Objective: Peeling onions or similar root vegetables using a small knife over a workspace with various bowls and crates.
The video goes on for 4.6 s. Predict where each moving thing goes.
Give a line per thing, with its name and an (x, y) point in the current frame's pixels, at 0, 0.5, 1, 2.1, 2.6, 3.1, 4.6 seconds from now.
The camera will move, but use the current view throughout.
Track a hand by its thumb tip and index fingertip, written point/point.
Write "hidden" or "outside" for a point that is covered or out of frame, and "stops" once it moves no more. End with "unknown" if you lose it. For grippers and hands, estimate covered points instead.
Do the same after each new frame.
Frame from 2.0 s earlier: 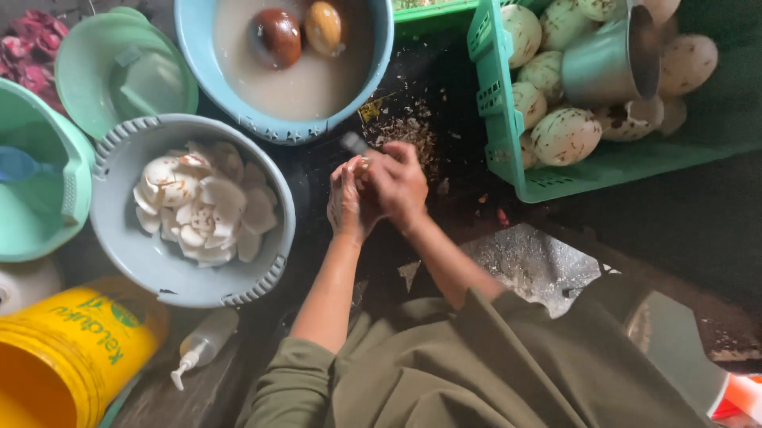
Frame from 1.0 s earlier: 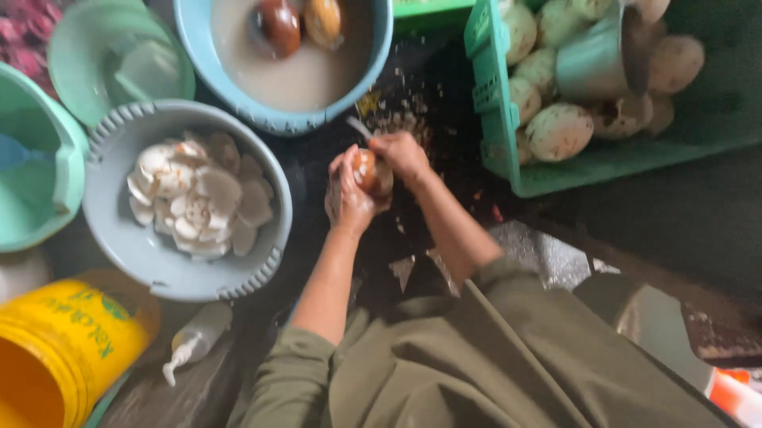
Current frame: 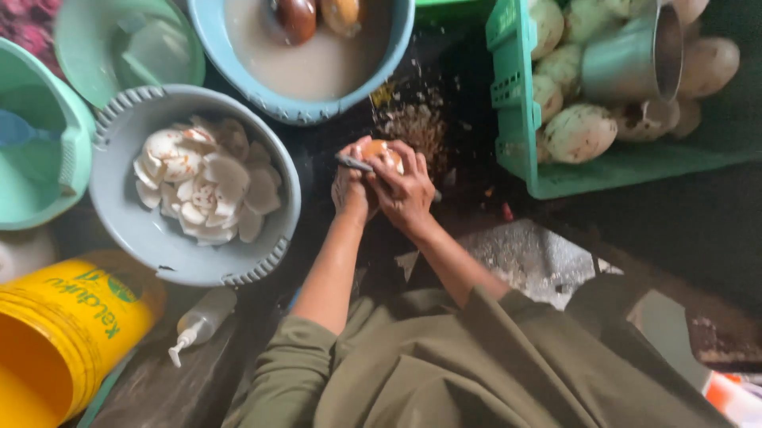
small metal peeling knife: (362, 165) (382, 127) (403, 127) (379, 126) (391, 127) (343, 158) (356, 167)
left hand: (370, 162)/(368, 143) (393, 201)/(364, 146) (391, 201)/(368, 151) (386, 201)/(372, 149) (379, 192)/(367, 150) (374, 177)/(360, 145) (380, 188)/(361, 144)
right hand: (375, 170)/(376, 159) (378, 144)/(376, 148) (399, 132)/(403, 133) (381, 141)/(379, 146) (386, 146)/(386, 145) (359, 155)/(364, 151) (366, 169)/(364, 159)

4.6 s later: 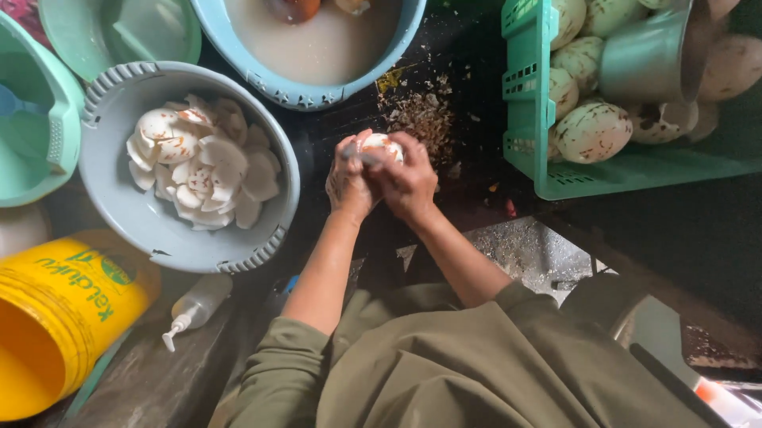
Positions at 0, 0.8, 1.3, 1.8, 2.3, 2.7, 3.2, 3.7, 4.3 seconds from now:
partly peeled brown and white coconut: (379, 155) (381, 158) (377, 155) (381, 163) (387, 173) (381, 162) (385, 168) (372, 156) (384, 148)
small metal peeling knife: (364, 157) (390, 121) (405, 117) (383, 118) (380, 127) (379, 134) (381, 130) (400, 118) (440, 125)
left hand: (387, 178)/(370, 132) (397, 193)/(371, 137) (401, 195)/(364, 136) (398, 189)/(373, 131) (396, 197)/(376, 133) (378, 169)/(372, 137) (389, 185)/(370, 133) (368, 180)/(368, 131) (401, 167)/(396, 131)
right hand: (375, 159)/(372, 148) (391, 140)/(391, 143) (401, 127)/(402, 128) (382, 136)/(380, 133) (403, 141)/(411, 141) (387, 144)/(391, 138) (392, 145)/(387, 137) (392, 144)/(388, 146) (438, 140)/(434, 139)

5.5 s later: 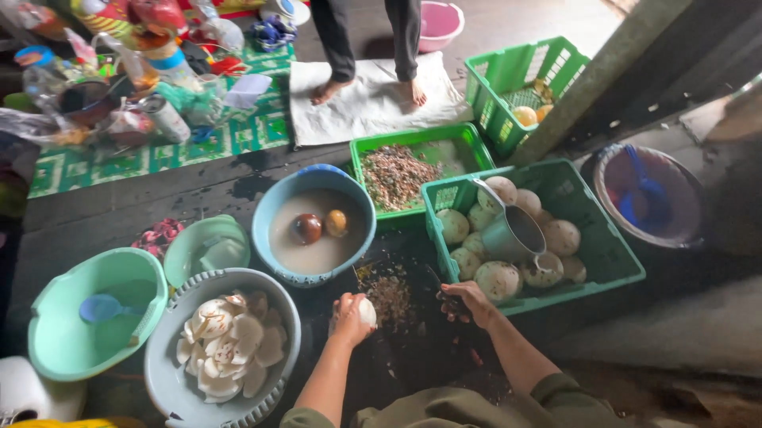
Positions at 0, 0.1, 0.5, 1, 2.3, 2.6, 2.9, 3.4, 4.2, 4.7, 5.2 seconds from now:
left hand: (370, 329)/(366, 296) (368, 335)/(370, 299) (371, 323)/(345, 291) (363, 340)/(372, 300) stops

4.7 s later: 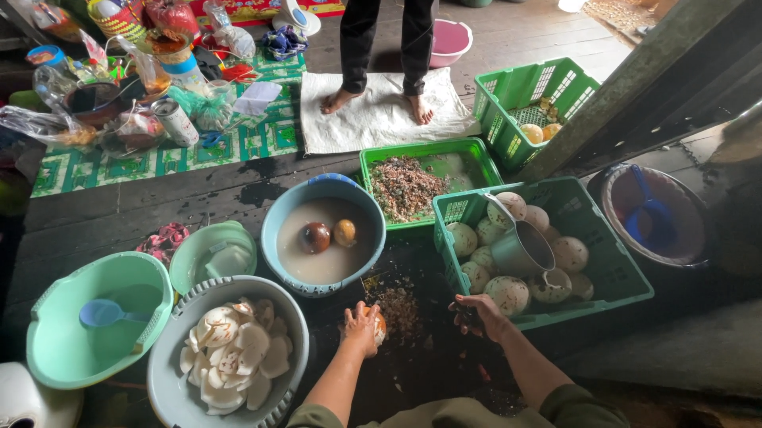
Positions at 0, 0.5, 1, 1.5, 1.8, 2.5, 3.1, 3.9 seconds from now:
partly peeled brown and white coconut: (376, 327) (377, 329) (376, 327) (376, 325) (376, 325) (373, 322) (363, 276) (334, 302)
small metal peeling knife: (451, 298) (454, 299) (453, 297) (451, 295) (451, 295) (448, 296) (391, 246) (352, 289)
left hand: (367, 346)/(377, 308) (368, 346)/(377, 308) (368, 345)/(377, 307) (368, 344)/(377, 304) (367, 342)/(376, 303) (365, 342)/(374, 302) (373, 301)/(356, 258) (344, 326)/(327, 282)
right hand: (459, 297)/(453, 309) (461, 298)/(454, 309) (461, 297)/(453, 309) (460, 295)/(453, 307) (459, 295)/(452, 306) (456, 297)/(450, 308) (391, 256)/(389, 262) (358, 297)/(354, 298)

